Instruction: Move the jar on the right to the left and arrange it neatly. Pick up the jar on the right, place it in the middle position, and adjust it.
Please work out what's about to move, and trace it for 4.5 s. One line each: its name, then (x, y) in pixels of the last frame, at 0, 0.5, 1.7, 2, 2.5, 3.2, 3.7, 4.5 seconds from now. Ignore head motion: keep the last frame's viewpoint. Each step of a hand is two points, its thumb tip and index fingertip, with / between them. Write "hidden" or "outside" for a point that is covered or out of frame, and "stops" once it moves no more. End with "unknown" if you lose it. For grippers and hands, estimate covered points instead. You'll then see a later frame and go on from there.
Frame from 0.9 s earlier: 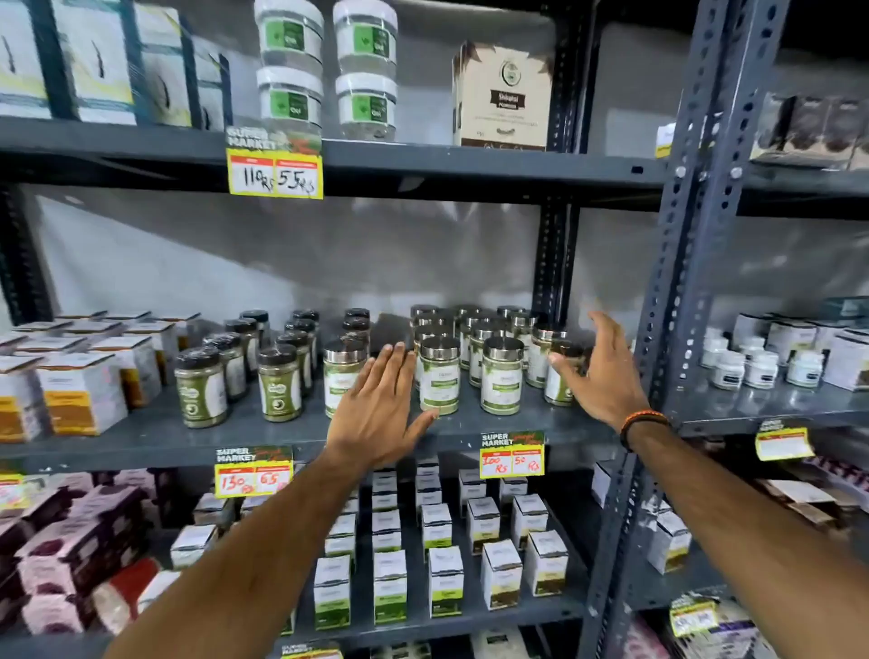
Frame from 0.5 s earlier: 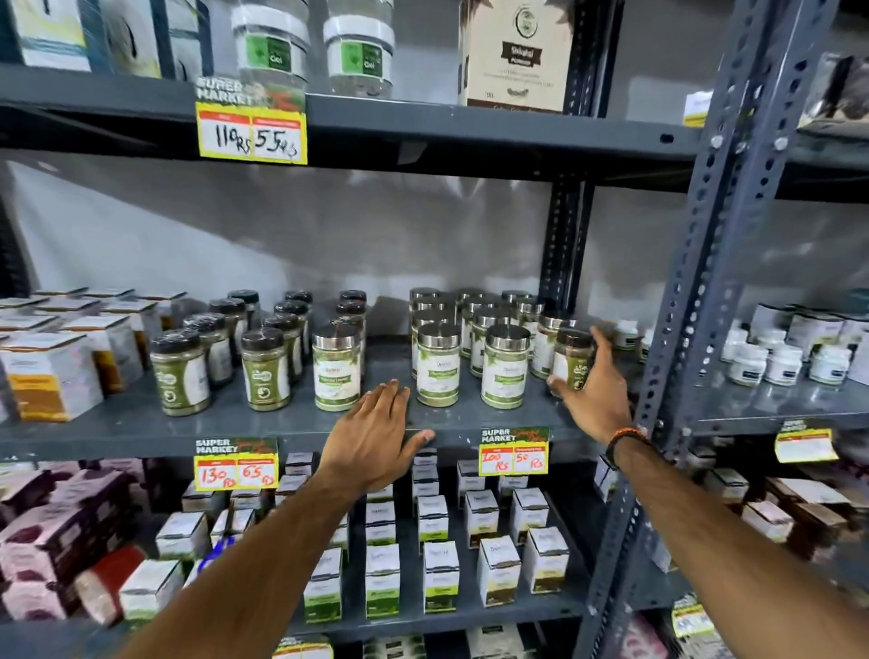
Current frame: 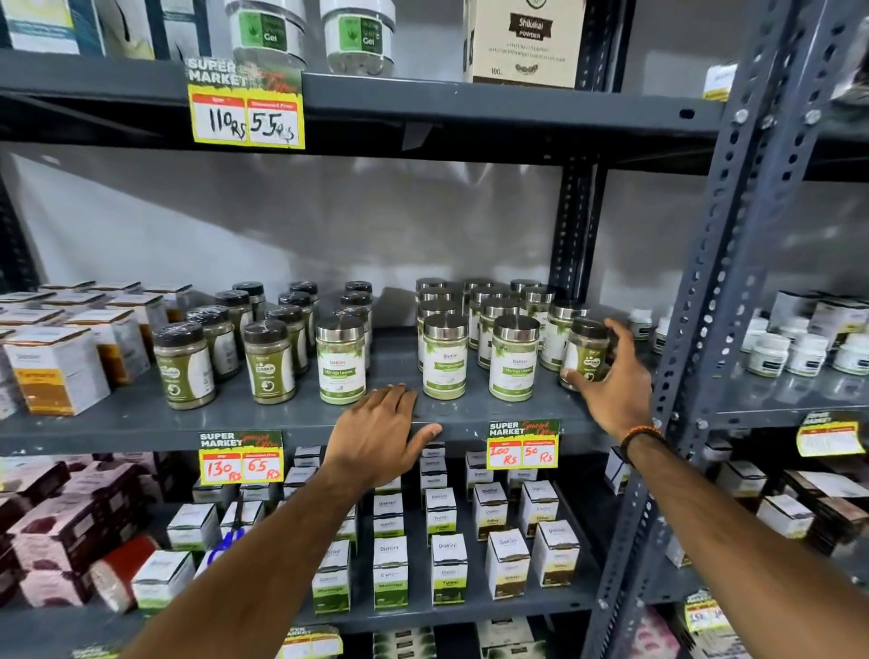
dark-lidded jar with olive green label: (585, 353) (558, 305) (293, 376) stops
silver-lidded jar with white and green label: (341, 360) (341, 360) (341, 360) (341, 360) (341, 360) (358, 332) (553, 281) (579, 360)
left hand: (436, 422)/(406, 395) (437, 394)/(412, 344) (162, 429)/(143, 398) (166, 429)/(149, 400) (168, 432)/(149, 401) (160, 403)/(138, 367) (408, 361)/(377, 308) (428, 414)/(401, 387)
right hand: (565, 378)/(609, 323) (529, 330)/(589, 265) (267, 407)/(312, 335) (270, 410)/(317, 331) (329, 377)/(353, 315) (351, 354)/(381, 287) (541, 305)/(584, 232) (573, 377)/(602, 322)

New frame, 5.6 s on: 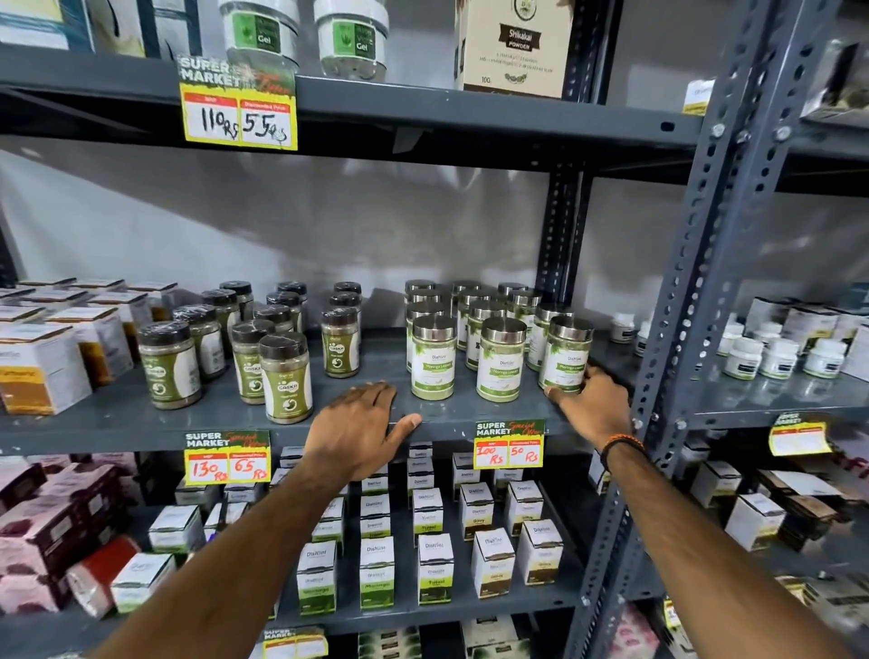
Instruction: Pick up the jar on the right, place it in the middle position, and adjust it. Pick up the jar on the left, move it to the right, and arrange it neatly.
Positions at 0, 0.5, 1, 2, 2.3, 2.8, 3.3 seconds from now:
dark-lidded jar with olive green label: (285, 376) (285, 376) (285, 376) (285, 374) (289, 373) (331, 362) (334, 358)
left hand: (417, 413)/(389, 389) (416, 414)/(389, 388) (421, 416)/(392, 384) (125, 394)/(94, 364) (142, 423)/(131, 398) stops
right hand: (546, 390)/(563, 378) (546, 389)/(565, 379) (561, 385)/(600, 358) (254, 414)/(305, 362) (263, 416)/(300, 379) (304, 404)/(339, 383) (305, 394)/(340, 386)

